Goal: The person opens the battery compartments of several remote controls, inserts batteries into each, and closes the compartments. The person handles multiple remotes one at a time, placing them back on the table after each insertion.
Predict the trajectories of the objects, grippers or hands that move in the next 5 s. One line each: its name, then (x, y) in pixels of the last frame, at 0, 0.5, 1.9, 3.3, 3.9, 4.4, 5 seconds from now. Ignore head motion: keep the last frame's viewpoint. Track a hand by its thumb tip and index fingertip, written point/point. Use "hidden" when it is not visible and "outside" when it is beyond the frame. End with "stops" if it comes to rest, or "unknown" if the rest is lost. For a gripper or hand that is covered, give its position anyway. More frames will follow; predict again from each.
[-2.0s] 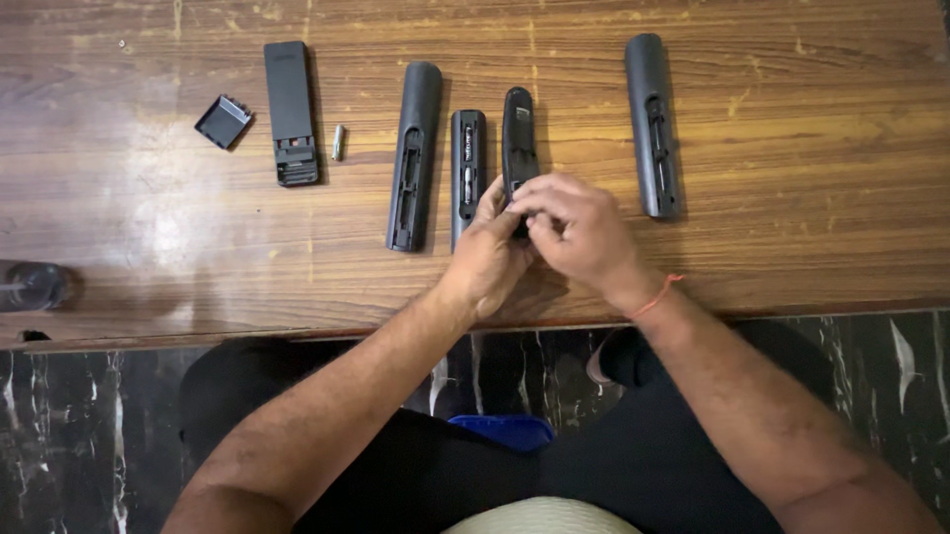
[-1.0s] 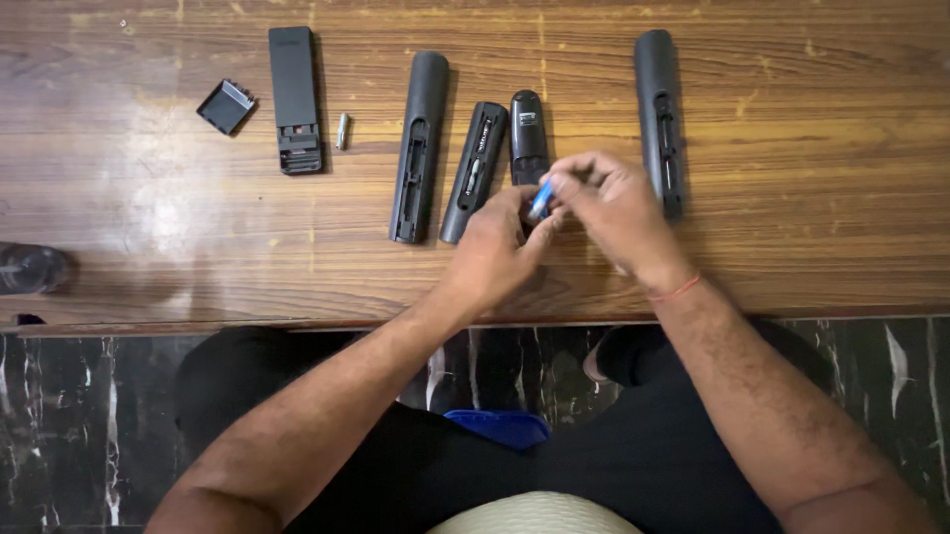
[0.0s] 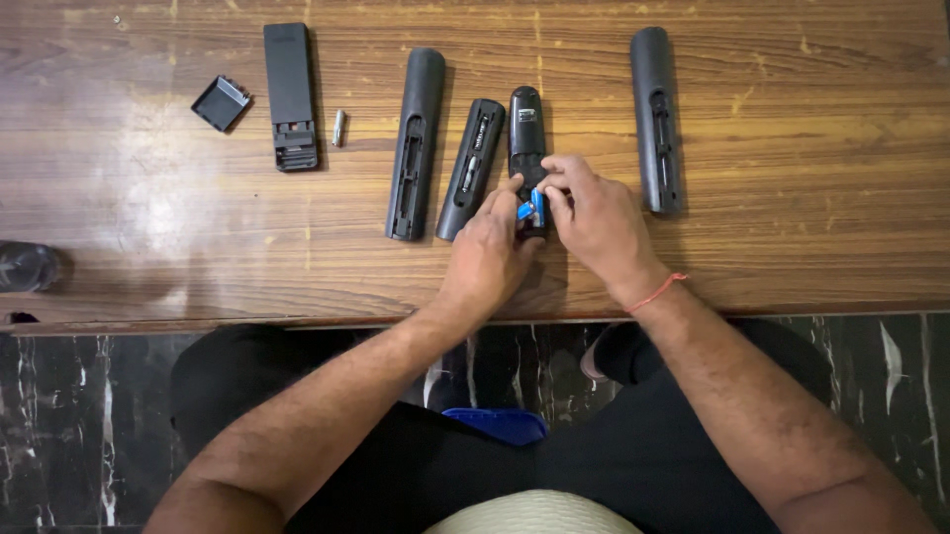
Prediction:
left hand: (534, 243)/(517, 197) (538, 244)/(517, 177) (533, 243)/(520, 180) (537, 243)/(523, 199) (538, 244)/(523, 183) (537, 244)/(523, 203) (548, 233)/(524, 165)
right hand: (548, 188)/(550, 158) (547, 181)/(546, 159) (550, 210)/(543, 201) (558, 194)/(559, 184) (556, 185)/(556, 174) (558, 177)/(556, 167) (540, 216)/(547, 181)

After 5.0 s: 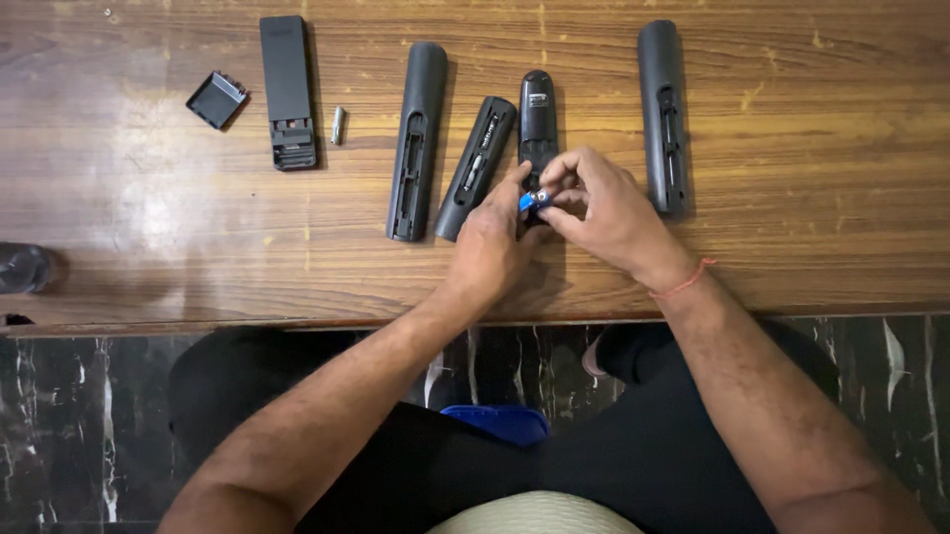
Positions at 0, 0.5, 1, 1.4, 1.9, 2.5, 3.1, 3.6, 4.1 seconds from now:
blue AA battery: (527, 202) (506, 181) (527, 175) (516, 163) (516, 167) (515, 164) (514, 171) (513, 175) hidden
blue AA battery: (545, 197) (568, 163) (561, 166) (574, 152) (573, 156) (560, 163) (581, 166) (578, 153) (547, 182)
left hand: (549, 229)/(526, 160) (512, 188)/(512, 182) (534, 189)/(537, 161) (511, 167)/(516, 148) (506, 162)/(524, 155) (514, 173)/(508, 153) (499, 186)/(502, 160) (517, 183)/(514, 159) (536, 221)/(519, 204)
right hand: (542, 212)/(549, 177) (562, 174)/(567, 149) (561, 178)/(566, 158) (591, 146)/(586, 124) (589, 145)/(577, 140) (556, 176)/(582, 134) (574, 173)/(575, 155) (574, 160)/(582, 138) (547, 192)/(547, 173)

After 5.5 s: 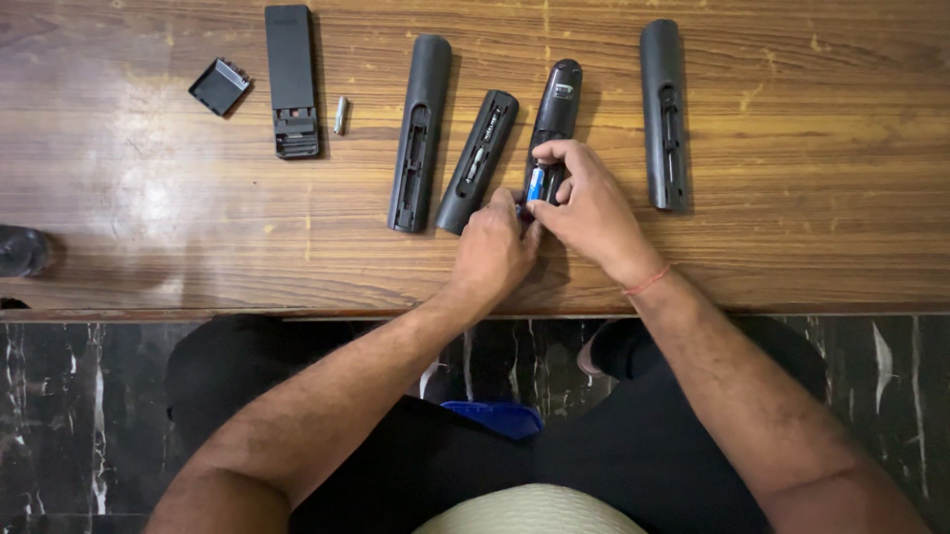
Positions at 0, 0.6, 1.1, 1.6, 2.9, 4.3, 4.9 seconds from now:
blue AA battery: hidden (531, 198) (540, 179) (580, 156) (582, 160) (556, 192) (556, 179)
left hand: (539, 222)/(518, 202) (527, 217)/(523, 168) (537, 202)/(509, 142) (548, 231)/(547, 184) (541, 227)/(539, 204) (543, 223)/(543, 209) (541, 218)/(542, 193)
right hand: (531, 209)/(537, 154) (568, 166)/(571, 150) (538, 195)/(540, 171) (595, 143)/(575, 144) (587, 152)/(591, 134) (557, 182)/(561, 166) (554, 190)/(559, 158)

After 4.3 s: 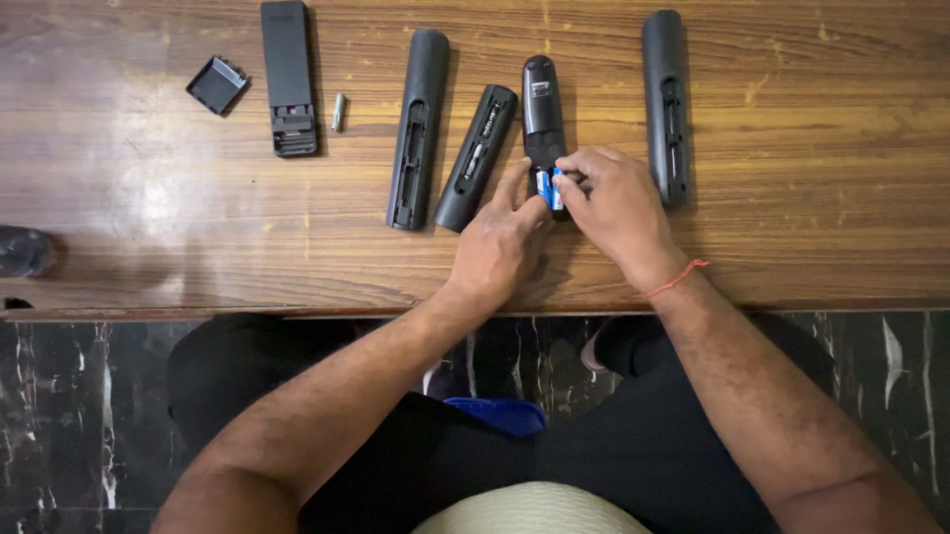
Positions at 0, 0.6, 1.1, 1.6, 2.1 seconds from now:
glossy black rounded remote: (545, 136) (544, 137) (551, 137) (596, 120) (602, 117)
short dark gray remote: (477, 157) (477, 157) (483, 162) (515, 175) (531, 188)
blue AA battery: (557, 190) (557, 177) (566, 182) (600, 169) hidden
blue AA battery: (543, 187) (543, 187) (555, 186) (594, 168) hidden
left hand: (544, 221)/(543, 207) (541, 217)/(542, 191) (504, 193)/(465, 127) (528, 209)/(503, 177) (534, 193)/(544, 163)
right hand: (558, 180)/(562, 163) (555, 188)/(560, 155) (537, 196)/(564, 151) (568, 157)/(587, 125) (552, 169)/(556, 155)

